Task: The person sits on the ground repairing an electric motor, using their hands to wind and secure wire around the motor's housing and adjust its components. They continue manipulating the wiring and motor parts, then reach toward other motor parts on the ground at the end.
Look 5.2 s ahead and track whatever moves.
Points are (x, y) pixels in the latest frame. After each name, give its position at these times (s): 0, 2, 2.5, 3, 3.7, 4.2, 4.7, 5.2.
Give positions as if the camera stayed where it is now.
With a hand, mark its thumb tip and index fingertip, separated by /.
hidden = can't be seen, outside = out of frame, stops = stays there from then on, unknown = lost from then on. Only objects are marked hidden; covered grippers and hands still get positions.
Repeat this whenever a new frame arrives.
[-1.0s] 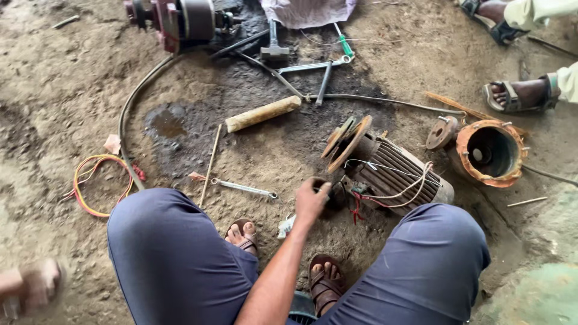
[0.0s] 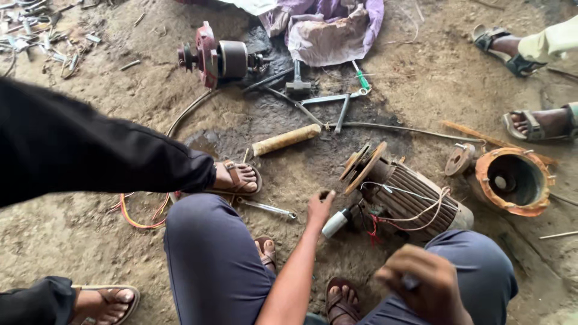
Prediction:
left hand: (335, 189)/(331, 189) (354, 148)/(350, 150) (353, 150)/(349, 151) (352, 152)/(347, 150) (348, 158)/(345, 155) stops

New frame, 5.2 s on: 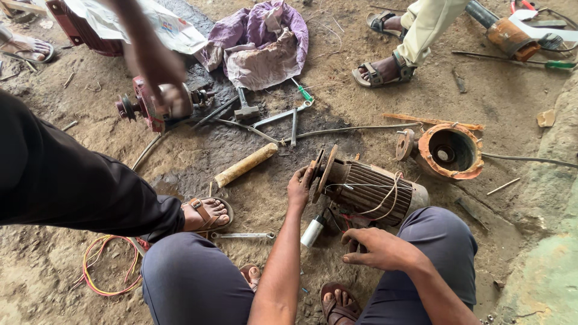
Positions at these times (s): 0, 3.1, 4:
left hand: (311, 167)/(309, 165) (323, 152)/(327, 142) (312, 179)/(304, 165)
right hand: (344, 261)/(345, 240) (398, 185)/(394, 189) (393, 196)/(392, 205)

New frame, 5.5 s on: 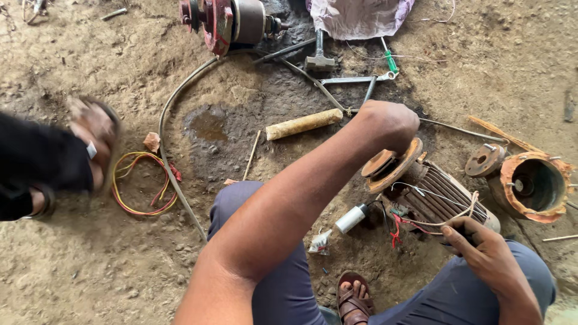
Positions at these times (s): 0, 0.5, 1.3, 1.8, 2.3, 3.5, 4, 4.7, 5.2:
white tie wire: (439, 199) (439, 199) (439, 199) (439, 199) (413, 192) (406, 198) (408, 196) (405, 196) (397, 200)
left hand: (395, 155)/(393, 142) (392, 162)/(388, 146) (370, 231)/(357, 200) (390, 242)/(376, 224) (408, 188)/(397, 184) (408, 210)/(407, 210) (406, 198)/(398, 197) (395, 206)/(396, 196) (396, 208)/(399, 202)
right hand: (447, 232)/(444, 232) (441, 238)/(440, 234) (405, 195)/(413, 175) (445, 175)/(450, 173) (415, 196)/(418, 191) (413, 196)/(409, 200) (401, 205)/(402, 212) (418, 212)/(418, 217) (408, 208)/(406, 207)

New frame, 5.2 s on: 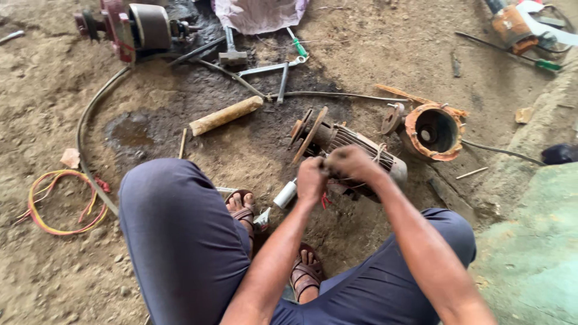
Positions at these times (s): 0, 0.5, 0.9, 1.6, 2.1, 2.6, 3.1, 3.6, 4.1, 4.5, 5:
white tie wire: (327, 162) (327, 161) (327, 158) (338, 168) (329, 158) (333, 156) (337, 158) (338, 160) (338, 159) (325, 162) (321, 166)
left hand: (324, 168)/(326, 162) (323, 162)/(324, 158) (323, 159)/(324, 158) (365, 188)/(364, 191) (331, 163)/(335, 160) (328, 159)/(324, 165) (322, 156)/(331, 159) (324, 156)/(328, 162) (322, 164)/(320, 164) (322, 169)/(321, 168) (321, 173)/(320, 173)
right hand: (328, 161)/(329, 162) (328, 179)/(331, 176) (326, 158)/(328, 157) (336, 156)/(340, 161) (338, 165)/(338, 165) (335, 188)/(336, 187) (350, 169)/(349, 166) (349, 163)/(346, 165) (323, 198)/(325, 197) (316, 167)/(331, 170) (326, 160)/(325, 163)

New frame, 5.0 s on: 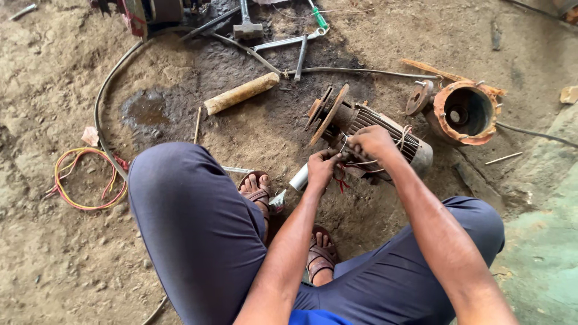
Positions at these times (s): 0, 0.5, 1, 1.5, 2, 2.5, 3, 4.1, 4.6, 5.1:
white tie wire: (345, 146) (354, 138) (353, 141) (355, 145) (350, 136) (350, 136) (356, 132) (355, 133) (349, 140) (349, 139)
left hand: (342, 153)/(340, 152) (354, 131)/(356, 130) (352, 141)/(356, 148) (348, 131)/(351, 137) (341, 137)/(349, 146) (345, 111)/(354, 118) (342, 135)/(350, 139) (347, 137)/(345, 140) (345, 140)/(347, 140) (345, 144)/(345, 141)
right hand: (348, 140)/(347, 143) (349, 139)/(350, 137) (353, 134)/(355, 133) (355, 137)/(354, 136) (349, 136)/(350, 127) (347, 143)/(348, 139) (354, 123)/(358, 125) (356, 126)/(363, 124) (350, 146)/(353, 141) (347, 135)/(348, 139)

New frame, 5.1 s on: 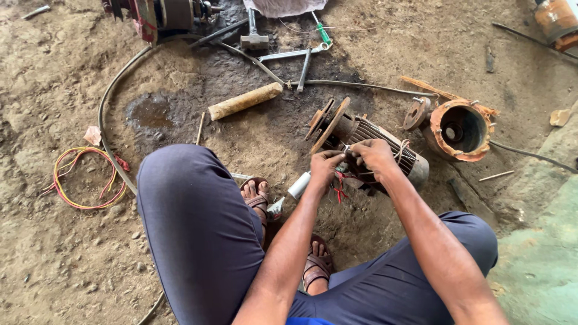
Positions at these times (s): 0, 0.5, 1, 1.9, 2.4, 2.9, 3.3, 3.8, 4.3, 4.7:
right hand: (347, 146)/(347, 149) (349, 158)/(346, 160) (348, 154)/(348, 153) (339, 162)/(336, 161) (343, 159)/(343, 160) (348, 155)/(348, 156) (348, 164)/(345, 155) (343, 167)/(344, 162) (344, 153)/(347, 150) (345, 149)/(344, 149)

